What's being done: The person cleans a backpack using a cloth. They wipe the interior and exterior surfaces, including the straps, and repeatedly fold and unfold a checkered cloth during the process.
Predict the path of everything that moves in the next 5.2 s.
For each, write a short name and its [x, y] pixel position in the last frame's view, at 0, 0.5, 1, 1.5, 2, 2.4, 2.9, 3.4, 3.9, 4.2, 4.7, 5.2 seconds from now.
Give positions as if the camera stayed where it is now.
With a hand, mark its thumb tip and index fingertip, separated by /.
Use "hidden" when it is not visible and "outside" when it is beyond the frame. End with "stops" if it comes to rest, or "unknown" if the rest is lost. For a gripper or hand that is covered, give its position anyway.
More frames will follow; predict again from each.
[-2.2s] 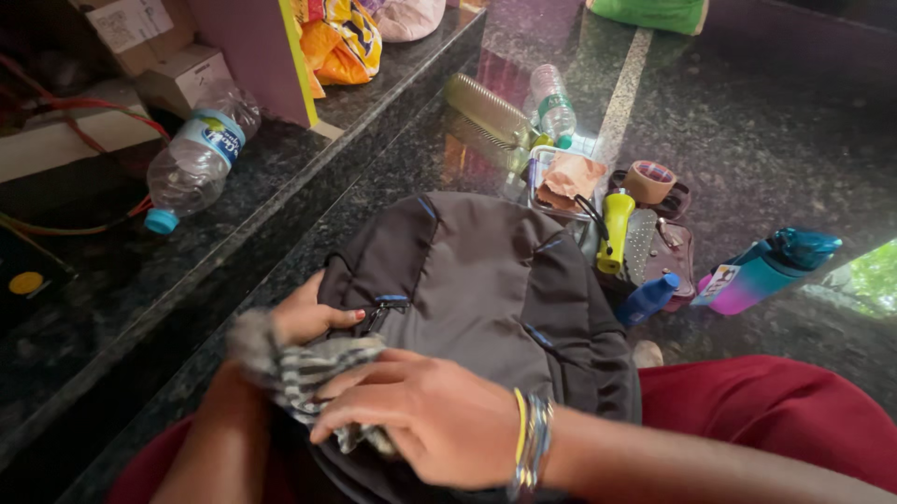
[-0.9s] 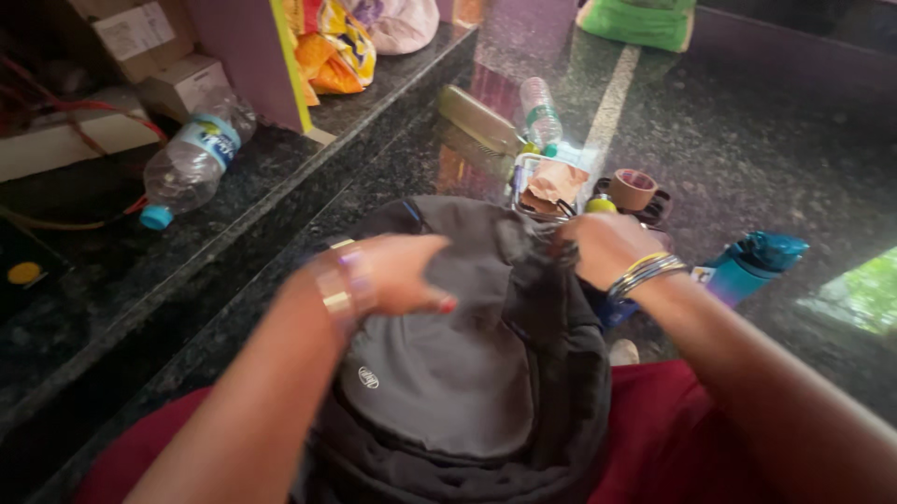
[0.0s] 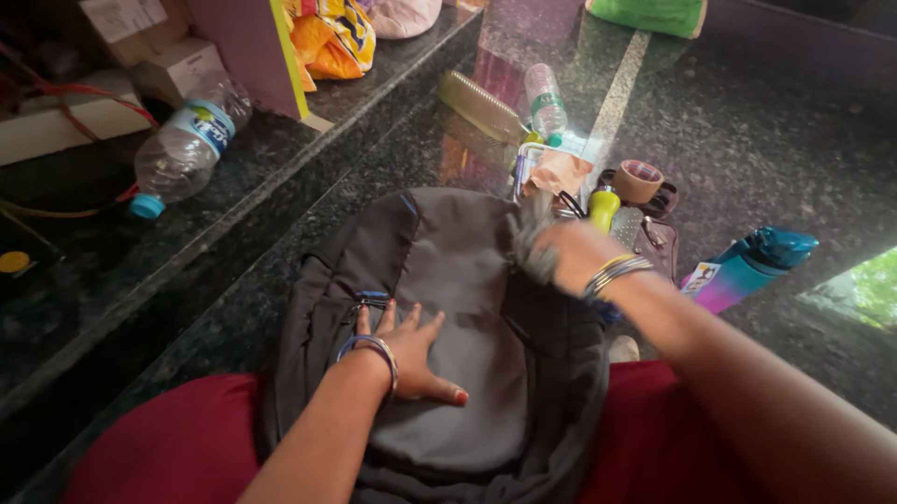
checkered cloth: [537, 238] [510, 398] [453, 367] [539, 272] [457, 421] [479, 285] [459, 302] [483, 233] [458, 269] [450, 211] [448, 267] [453, 276]
left hand: [458, 401]/[434, 315] [442, 364]/[431, 315] [417, 318]/[415, 294] [423, 326]/[418, 304] [431, 285]/[418, 284] [457, 308]/[458, 281] [394, 294]/[415, 284] [380, 280]/[395, 263] [308, 277]/[320, 262] [262, 257]/[270, 261] [286, 266]/[292, 254] [329, 266]/[292, 233]
right hand: [563, 266]/[538, 251] [517, 360]/[493, 353] [499, 401]/[457, 402] [562, 243]/[550, 229] [466, 437]/[433, 426] [534, 256]/[514, 254] [503, 299]/[488, 291] [542, 194]/[558, 173] [607, 200]/[611, 173] [640, 153]/[626, 126] [585, 240]/[564, 215] [573, 242]/[562, 228]

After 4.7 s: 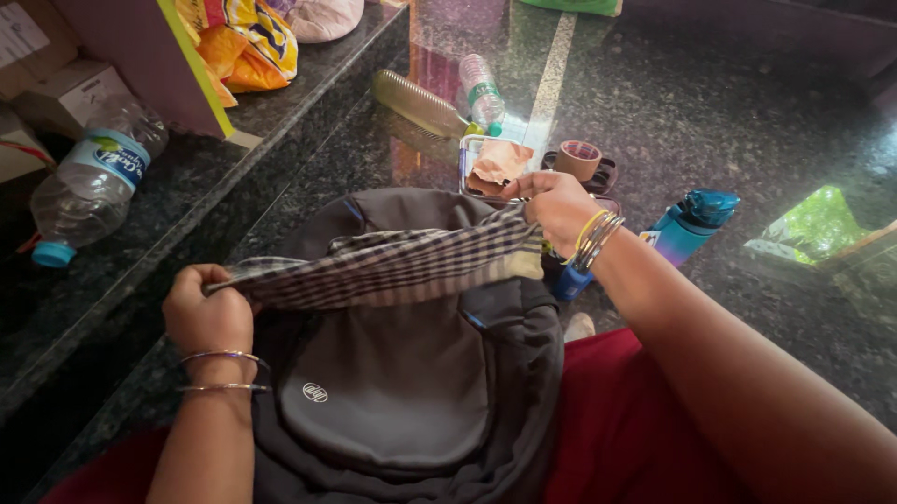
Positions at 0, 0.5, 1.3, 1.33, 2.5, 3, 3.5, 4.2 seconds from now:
checkered cloth: [399, 266] [406, 275] [382, 217] [381, 220] [404, 227] [406, 274] [389, 237] [396, 182]
left hand: [229, 290]/[234, 276] [276, 283]/[231, 254] [218, 238]/[165, 231] [224, 238]/[180, 232] [260, 261]/[272, 228] [292, 304]/[275, 285] [213, 249]/[221, 240] [213, 161]/[204, 145]
right hand: [530, 222]/[508, 199] [519, 225]/[508, 213] [574, 138]/[567, 114] [571, 144]/[559, 126] [547, 233]/[536, 216] [530, 267]/[523, 250] [556, 190]/[544, 173] [570, 135]/[571, 95]

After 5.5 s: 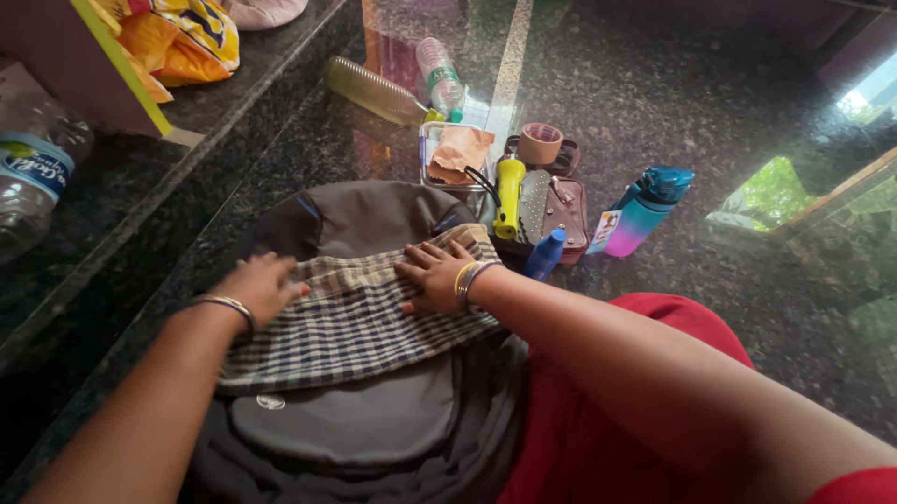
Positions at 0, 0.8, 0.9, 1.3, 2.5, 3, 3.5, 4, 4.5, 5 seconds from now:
checkered cloth: [357, 319] [369, 317] [370, 316] [368, 321] [369, 282] [353, 251] [335, 178] [363, 309] [321, 342] [286, 356]
dark grey backpack: [364, 371] [364, 371] [364, 371] [364, 371] [364, 371] [364, 371] [364, 371] [364, 371] [364, 371] [357, 353]
left hand: [306, 288]/[296, 263] [274, 300]/[258, 284] [269, 301]/[256, 289] [262, 303]/[250, 291] [223, 264]/[222, 255] [182, 214]/[168, 212] [156, 203]/[127, 179] [295, 416]/[265, 403] [267, 376]/[245, 370] [234, 322]/[175, 346]
right hand: [402, 305]/[394, 263] [451, 231]/[454, 223] [448, 229]/[454, 222] [450, 249]/[445, 244] [469, 201]/[484, 190] [491, 167]/[506, 162] [510, 177]/[512, 159] [536, 241]/[520, 244] [356, 305]/[321, 308] [329, 375]/[293, 346]

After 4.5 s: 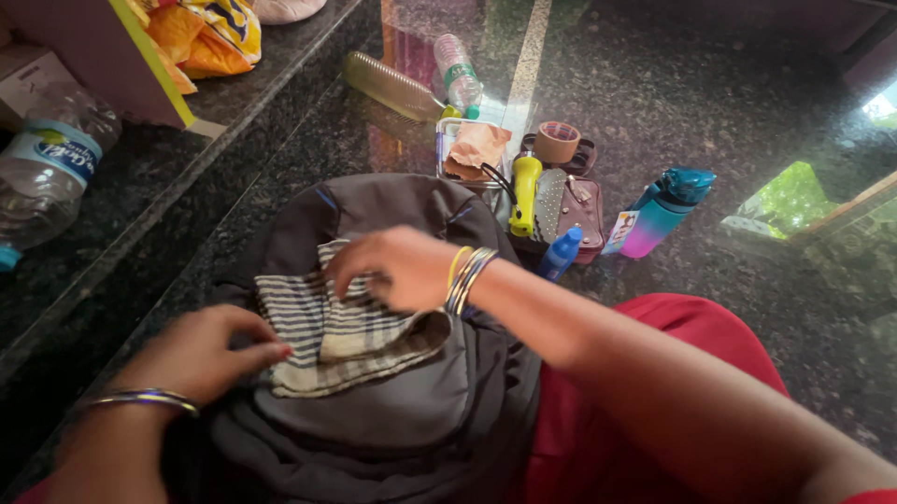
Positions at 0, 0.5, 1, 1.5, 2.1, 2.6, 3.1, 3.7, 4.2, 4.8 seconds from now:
checkered cloth: [343, 325] [308, 338] [424, 382] [303, 331] [383, 234] [371, 195] [283, 402] [451, 295] [462, 280] [209, 394]
dark grey backpack: [378, 343] [379, 338] [368, 333] [365, 330] [367, 332] [359, 319] [374, 326] [361, 335] [365, 339] [392, 327]
left hand: [292, 355]/[270, 349] [257, 305]/[199, 326] [274, 337]/[264, 323] [281, 346]/[251, 296] [284, 355]/[244, 289] [278, 344]/[262, 270] [280, 347]/[244, 277] [276, 346]/[250, 285] [284, 348]/[234, 286] [265, 298]/[241, 285]
right hand: [380, 290]/[345, 291] [348, 358]/[314, 329] [452, 370]/[416, 370] [343, 355]/[321, 324] [407, 260]/[377, 240] [396, 214]/[390, 212] [367, 410]/[309, 413] [477, 339]/[470, 330] [457, 261]/[447, 241] [309, 411]/[244, 419]

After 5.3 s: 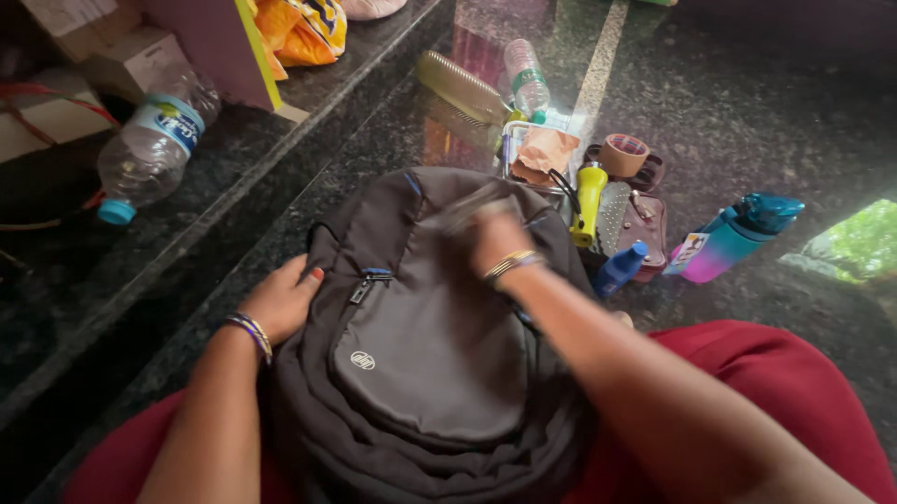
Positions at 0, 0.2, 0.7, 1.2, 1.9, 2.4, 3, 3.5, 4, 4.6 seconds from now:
checkered cloth: [469, 220] [330, 324] [477, 161] [277, 262] [422, 266] [503, 402] [503, 321] [459, 224] [378, 303] [546, 258]
left hand: [320, 268]/[316, 259] [269, 230]/[314, 275] [311, 266]/[310, 261] [279, 236]/[306, 255] [308, 248]/[312, 259] [310, 253]/[311, 259] [310, 256]/[308, 264] [311, 255]/[309, 259] [316, 258]/[315, 260] [318, 261]/[317, 258]
right hand: [483, 236]/[472, 221] [340, 338]/[312, 311] [481, 182]/[492, 170] [319, 297]/[277, 254] [446, 296]/[433, 272] [554, 412]/[505, 405] [506, 403]/[503, 388] [482, 248]/[477, 195] [422, 338]/[383, 304] [565, 257]/[557, 254]

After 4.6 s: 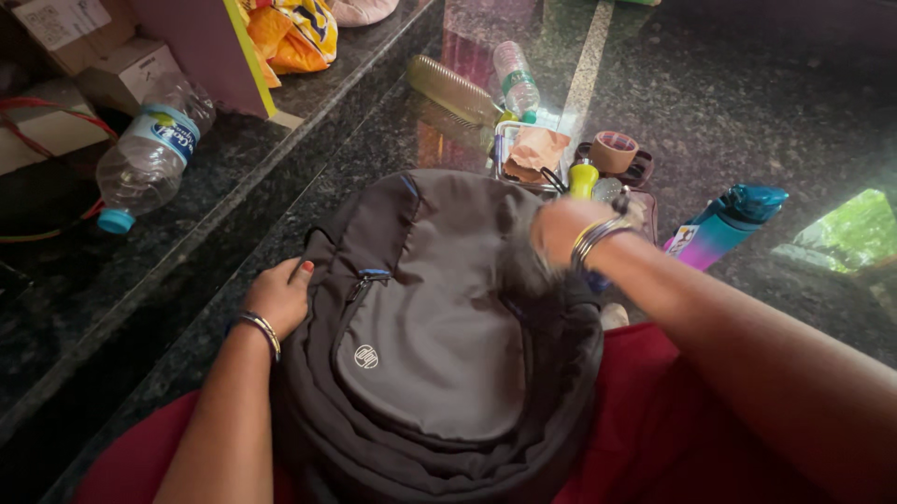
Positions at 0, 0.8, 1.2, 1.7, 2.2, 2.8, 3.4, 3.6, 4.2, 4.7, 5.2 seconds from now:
checkered cloth: [533, 255] [526, 212] [377, 376] [506, 220] [358, 357] [395, 322] [505, 205] [360, 281] [480, 196] [459, 380] [500, 236]
left hand: [309, 262]/[308, 260] [340, 301]/[313, 277] [319, 282]/[310, 273] [312, 279]/[306, 268] [333, 294]/[303, 276] [342, 308]/[308, 271] [332, 297]/[307, 269] [323, 293]/[307, 267] [330, 290]/[305, 264] [342, 312]/[364, 266] [337, 321]/[363, 295]
right hand: [551, 253]/[542, 250] [538, 214]/[537, 200] [389, 395]/[346, 380] [494, 227]/[506, 210] [405, 412]/[385, 396] [432, 366]/[397, 355] [514, 212]/[515, 209] [393, 325]/[363, 327] [493, 224]/[481, 217] [505, 383]/[482, 383] [521, 226]/[504, 211]

